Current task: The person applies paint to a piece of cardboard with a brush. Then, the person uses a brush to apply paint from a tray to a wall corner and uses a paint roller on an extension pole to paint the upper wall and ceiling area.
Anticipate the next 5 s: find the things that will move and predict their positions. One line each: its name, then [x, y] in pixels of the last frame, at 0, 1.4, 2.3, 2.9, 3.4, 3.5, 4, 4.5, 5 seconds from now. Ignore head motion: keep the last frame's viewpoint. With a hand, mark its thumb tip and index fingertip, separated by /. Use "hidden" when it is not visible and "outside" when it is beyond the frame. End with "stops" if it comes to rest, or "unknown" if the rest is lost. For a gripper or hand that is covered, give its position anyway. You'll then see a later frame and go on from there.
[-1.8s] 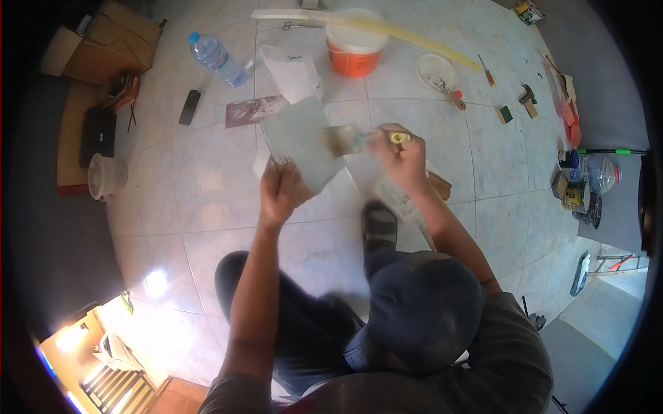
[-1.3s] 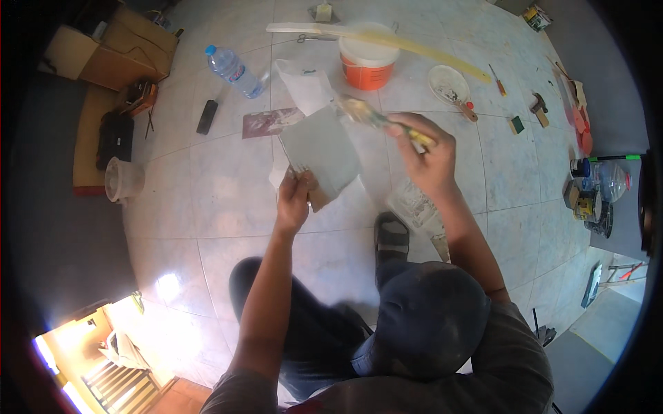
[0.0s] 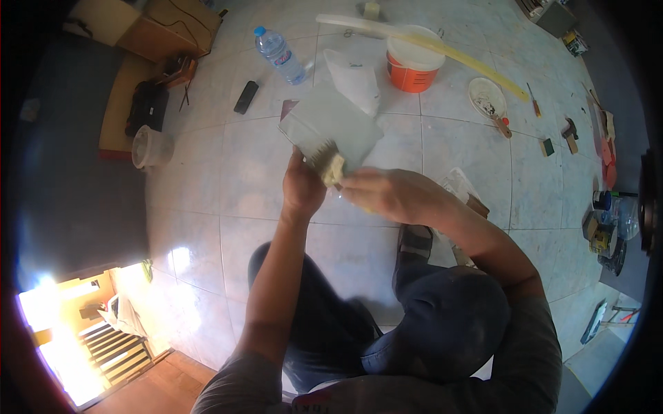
grey-painted cardboard piece: [330, 128] [327, 134] [329, 134] [330, 133] [336, 137] [342, 137] [342, 137] [343, 141] [349, 146]
paintbrush with green and yellow handle: [340, 178] [362, 190] [410, 146] [399, 148] [415, 133] [387, 159] [395, 161] [370, 188] [415, 140]
right hand: [367, 200]/[355, 192] [380, 212]/[370, 201] [412, 158]/[411, 148] [405, 156]/[401, 150] [424, 135]/[422, 134] [410, 148]/[406, 149] [410, 161]/[407, 157] [383, 203]/[377, 191] [433, 134]/[429, 136]

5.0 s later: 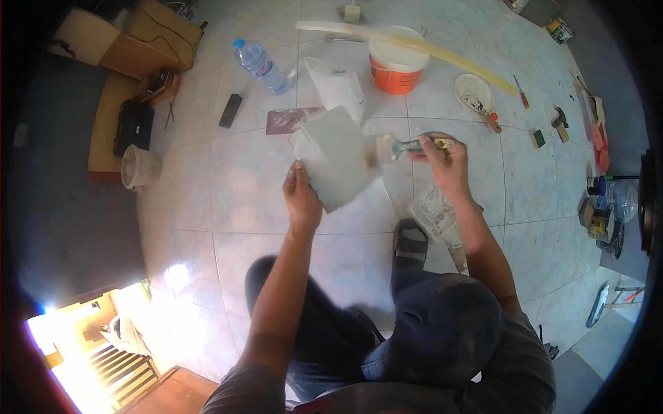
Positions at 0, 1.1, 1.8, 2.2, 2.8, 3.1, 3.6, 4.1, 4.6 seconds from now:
grey-painted cardboard piece: [337, 157] [385, 167] [399, 145] [399, 145] [399, 145] [399, 145] [399, 145] [399, 145] hidden
paintbrush with green and yellow handle: [404, 146] [480, 185] [524, 157] [581, 278] hidden hidden [504, 335] [61, 148] [128, 378]
left hand: [299, 164]/[312, 158] [353, 157]/[359, 163] [299, 189]/[305, 173] [278, 303]/[272, 267] outside outside outside outside unknown
right hand: [422, 139]/[417, 141] [499, 189]/[493, 184] [537, 167]/[533, 164] [599, 287]/[592, 284] unknown

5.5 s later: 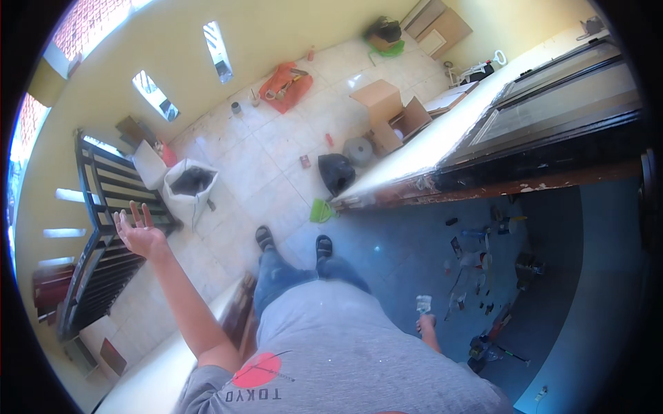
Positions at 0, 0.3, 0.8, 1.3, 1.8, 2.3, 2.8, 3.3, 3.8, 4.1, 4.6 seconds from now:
paintbrush with green and yellow handle: [424, 309] [377, 325] [379, 312] [384, 308] [375, 300] [368, 301] [342, 341] [357, 352] outside [415, 398] [444, 405]
left hand: [122, 218]/[118, 215] [109, 189]/[113, 184] [102, 167]/[108, 181] [36, 233]/[37, 207] [31, 228]/[32, 205] [89, 118]/[100, 99] [186, 28]/outside [489, 267]/[540, 227] [519, 301]/[525, 282] [525, 307]/[529, 296] [521, 349]/[523, 351]
right hand: [421, 315]/[419, 318] [379, 330]/[378, 333] [378, 319]/[376, 322] [383, 314]/[380, 318] [373, 308]/[371, 311] [363, 306]/[366, 308] [341, 338]/[342, 340] [358, 344]/[352, 343] outside [412, 399]/[407, 398] [444, 402]/[442, 399]

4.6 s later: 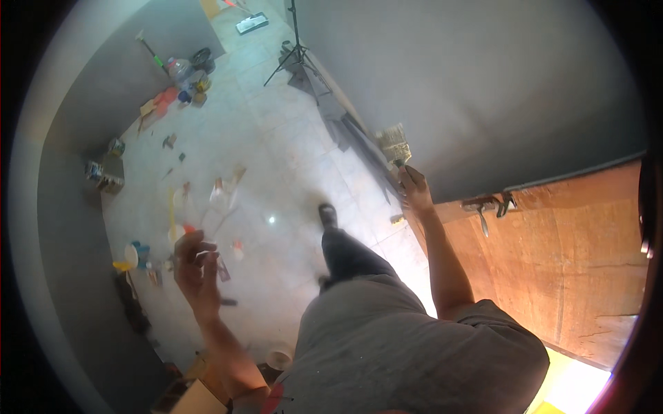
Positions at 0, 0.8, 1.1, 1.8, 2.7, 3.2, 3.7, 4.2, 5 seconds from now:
paintbrush with green and yellow handle: [399, 157] [249, 27] [250, 24] [202, 11] [246, 44] [246, 35] [266, 45] hidden hidden
left hand: [207, 253]/[195, 236] [159, 119]/[153, 114] [154, 53]/[150, 47] [165, 64]/[160, 72] [151, 47]/[148, 51] [179, 46]/[179, 48] [200, 41]/[201, 44] [213, 9]/[211, 14] [221, 6]/[218, 9]
right hand: [399, 168]/[404, 184] [256, 28]/[261, 34] [250, 28]/[255, 32] [205, 10]/[210, 11] [247, 43]/[253, 43] [245, 36]/[248, 35] [265, 44]/[269, 46] [277, 23]/[281, 26] [265, 2]/[268, 4]

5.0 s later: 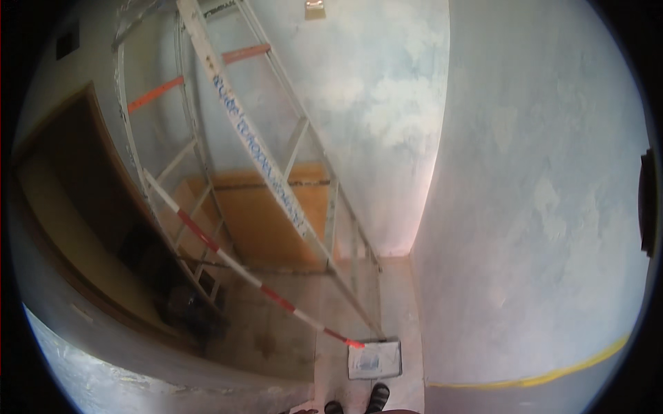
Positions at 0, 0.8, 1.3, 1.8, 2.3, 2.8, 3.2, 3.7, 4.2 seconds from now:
paintbrush with green and yellow handle: hidden hidden hidden hidden [427, 393] [420, 389] [408, 392] [390, 389] [385, 390]
left hand: outside/[316, 411] [341, 413]/[331, 400] outside/[316, 401] [328, 412]/[314, 398] outside [335, 406]/[325, 397] [327, 367]/[324, 364] [334, 359]/[331, 350] [324, 335]/[334, 329]
right hand: [411, 401]/[413, 403] [399, 342]/[401, 343] [390, 342]/[391, 342] [398, 359]/[399, 359] [429, 396]/[431, 399] [420, 400]/[424, 400] [404, 397]/[404, 399] [386, 394]/[383, 395] [381, 394]/[378, 396]

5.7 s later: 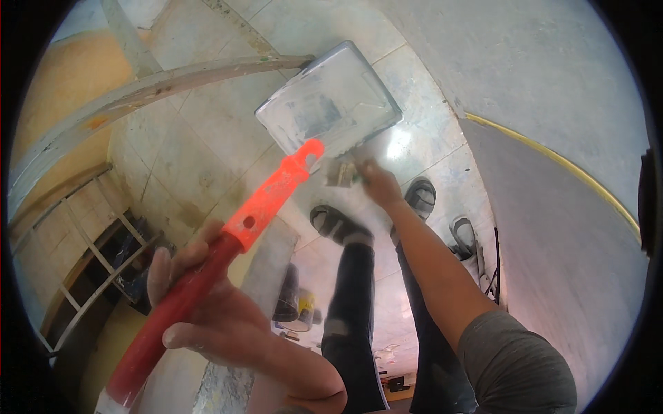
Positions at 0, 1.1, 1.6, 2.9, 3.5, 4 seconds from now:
paintbrush with green and yellow handle: [350, 174] [349, 174] [422, 136] [442, 219] [451, 148] [455, 151]
paint roller on red and white extension pole: [202, 285] [207, 281] [213, 243] outside outside [433, 1]
rectangular paint tray: [329, 106] [346, 113] [390, 111] [446, 137] stops
left hand: [160, 360]/[155, 253] [230, 385]/[199, 262] [365, 356]/[262, 264] unknown
right hand: [364, 179]/[356, 163] [368, 177]/[360, 166] [439, 144]/[434, 138] [443, 230]/[448, 223] [450, 164]/[453, 152] [456, 179]/[470, 166]

